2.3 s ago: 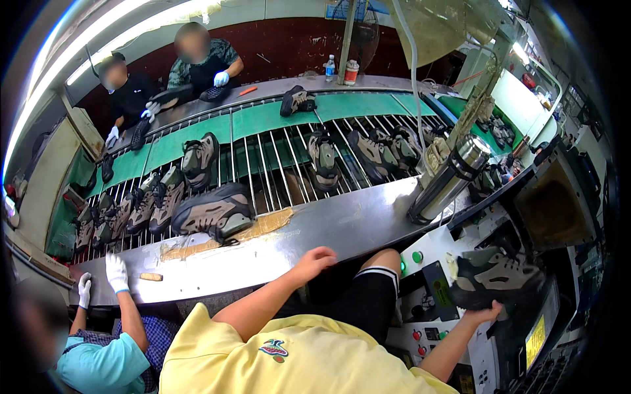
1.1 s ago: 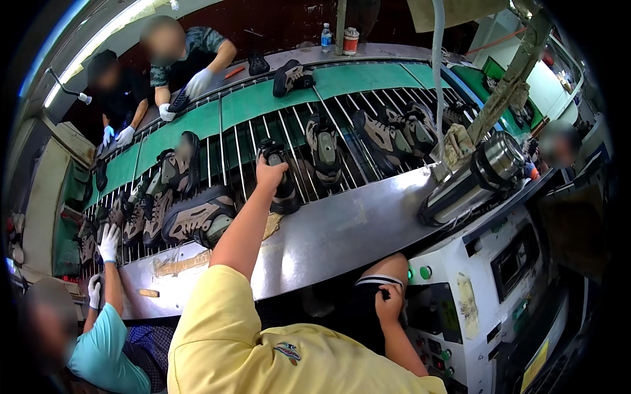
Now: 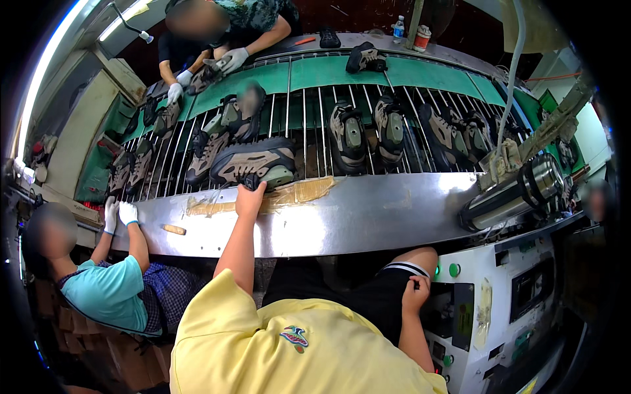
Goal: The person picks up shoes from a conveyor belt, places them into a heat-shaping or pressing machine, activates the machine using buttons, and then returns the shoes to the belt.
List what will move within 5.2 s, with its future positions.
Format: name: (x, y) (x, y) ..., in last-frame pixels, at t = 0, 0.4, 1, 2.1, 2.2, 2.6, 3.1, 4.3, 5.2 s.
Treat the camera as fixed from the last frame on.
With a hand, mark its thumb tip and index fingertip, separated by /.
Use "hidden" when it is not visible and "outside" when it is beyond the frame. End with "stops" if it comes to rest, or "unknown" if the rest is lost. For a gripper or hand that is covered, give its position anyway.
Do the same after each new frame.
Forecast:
tan and black sneaker on green last: (253, 164) (258, 163) (280, 204) (533, 303) (543, 305) (531, 293) (539, 287) hidden hidden
tan and black sneaker on green last: hidden hidden hidden hidden hidden hidden (518, 392) outside (302, 208)
left hand: (265, 183)/(247, 189) (255, 179)/(251, 181) (259, 200)/(266, 199) (345, 220)/(342, 225) (341, 221)/(339, 227) (340, 226)/(339, 232) (420, 245)/(425, 255) (407, 280)/(414, 281) (298, 207)/(291, 189)
right hand: (412, 281)/(412, 279) (415, 278)/(413, 277) (372, 258)/(354, 258) (540, 319)/(549, 315) (552, 306)/(561, 311) (547, 272)/(553, 287) (514, 351)/(528, 354) outside (358, 275)/(353, 260)

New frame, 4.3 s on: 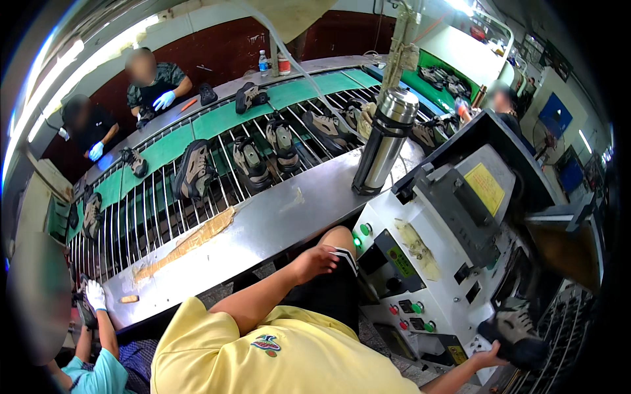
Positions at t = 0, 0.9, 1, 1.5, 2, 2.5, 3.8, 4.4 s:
tan and black sneaker on green last: (515, 335) (218, 231) (219, 228) (248, 218) stops
tan and black sneaker on green last: (250, 97) (250, 97) (250, 97) (250, 97) (253, 98) (252, 101) (326, 263) (392, 313)
left hand: (326, 252)/(334, 251) (214, 231)/(206, 222) (218, 222)/(208, 212) (201, 146)/(193, 143) (245, 108)/(229, 112) (247, 108)/(239, 108) (263, 269)/(281, 264) (385, 252)/(385, 244)
right hand: (499, 343)/(511, 346) (277, 262)/(271, 255) (282, 252)/(280, 245) (317, 189)/(318, 186) (312, 192)/(312, 189) (307, 196)/(310, 193) (367, 203)/(349, 204) (412, 301)/(393, 293)

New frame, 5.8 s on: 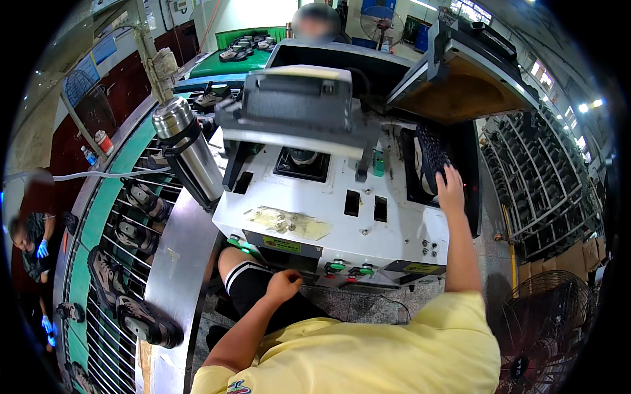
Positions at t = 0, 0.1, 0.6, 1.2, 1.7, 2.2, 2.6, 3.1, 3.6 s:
tan and black sneaker on green last: (303, 157) (303, 157) (303, 157) (287, 140) (314, 127) (262, 202) (159, 305) (150, 286) (165, 271)
left hand: (302, 281)/(302, 279) (319, 287)/(319, 285) (342, 276)/(343, 278) (199, 355)/(202, 353) (190, 342)/(191, 339) (217, 282)/(210, 265) (166, 298)/(145, 290) (183, 275)/(169, 266) (144, 344)/(143, 340)
right hand: (442, 178)/(449, 170) (456, 222)/(458, 216) (420, 283)/(420, 288) (286, 116)/(317, 99) (314, 123)/(350, 108) (312, 182)/(298, 174) (179, 269)/(177, 263) (184, 304)/(174, 281) (192, 283)/(187, 256)

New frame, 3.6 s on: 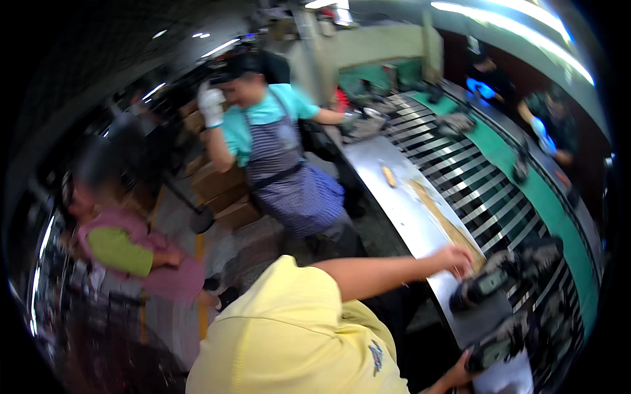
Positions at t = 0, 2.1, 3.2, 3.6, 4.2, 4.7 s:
tan and black sneaker on green last: (498, 345) (544, 289) stops
tan and black sneaker on green last: (537, 256) (515, 262) (506, 372) outside outside outside
left hand: (466, 267)/(469, 267) (494, 243)/(508, 260) (467, 353)/(507, 325) (490, 370)/(497, 368) (459, 386)/outside (508, 374)/(510, 366)
right hand: (468, 350)/(488, 362) (518, 296)/(529, 304) outside/(495, 385) outside outside outside

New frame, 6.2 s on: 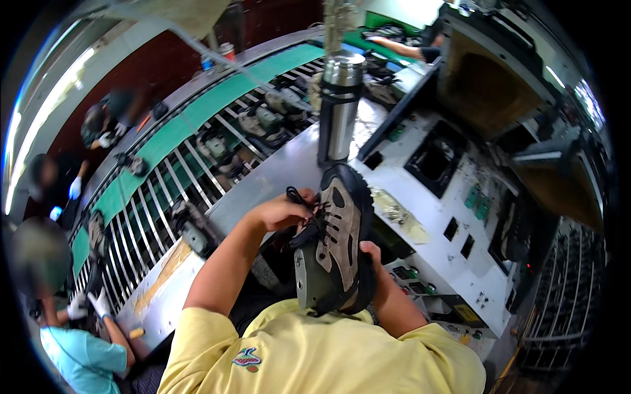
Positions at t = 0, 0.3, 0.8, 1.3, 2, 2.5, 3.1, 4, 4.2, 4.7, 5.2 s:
tan and black sneaker on green last: (195, 230) (195, 230) (195, 230) (195, 230) (195, 241) (194, 197) (195, 176) stops
tan and black sneaker on green last: (517, 231) (517, 231) (517, 231) (517, 231) (515, 248) (513, 262) (408, 208) (188, 266) (193, 247) (199, 240) (195, 240)
tan and black sneaker on green last: (333, 239) (413, 203) (459, 159) (438, 159) stops
left hand: (310, 214)/(311, 207) (274, 213)/(271, 214) (258, 229)/(256, 230) (299, 219)/(300, 215) (217, 262)/(185, 266) (213, 205)/(187, 206) (289, 254)/(280, 223) (201, 293)/(181, 284) (214, 275)/(189, 265) (165, 229)/(174, 227) (156, 221)/(161, 217)
right hand: (363, 245)/(337, 232) (437, 214)/(423, 195) (456, 136)/(472, 135) (469, 165)/(484, 157) (512, 221)/(521, 223) (514, 228)/(534, 230) (403, 216)/(386, 186) (267, 270)/(259, 259) (254, 277)/(251, 248) (229, 274)/(226, 237) (232, 277)/(228, 240)

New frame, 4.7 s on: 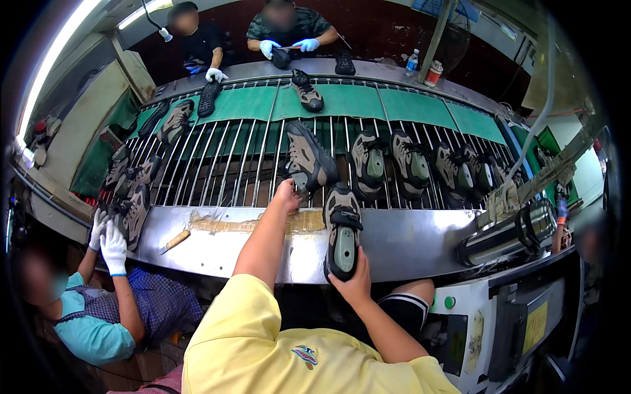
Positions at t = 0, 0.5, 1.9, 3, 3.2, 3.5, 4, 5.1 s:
tan and black sneaker on green last: (342, 232) (342, 231) (326, 157) (338, 205) (338, 205) (338, 205) (338, 205) hidden
tan and black sneaker on green last: (311, 159) (309, 153) (269, 220) (375, 344) (377, 346) (376, 345) (380, 345) outside
left hand: (296, 178)/(303, 181) (294, 163)/(299, 163) (257, 256)/(256, 230) (335, 315)/(346, 311) (336, 318)/(347, 315) (341, 319)/(355, 311) (345, 307)/(348, 300) (380, 265)/(380, 265)
right hand: (334, 276)/(363, 248) (335, 281)/(362, 251) (314, 192)/(339, 170) (386, 322)/(363, 308) (388, 324)/(367, 311) (389, 322)/(369, 309) (394, 328)/(373, 315) outside

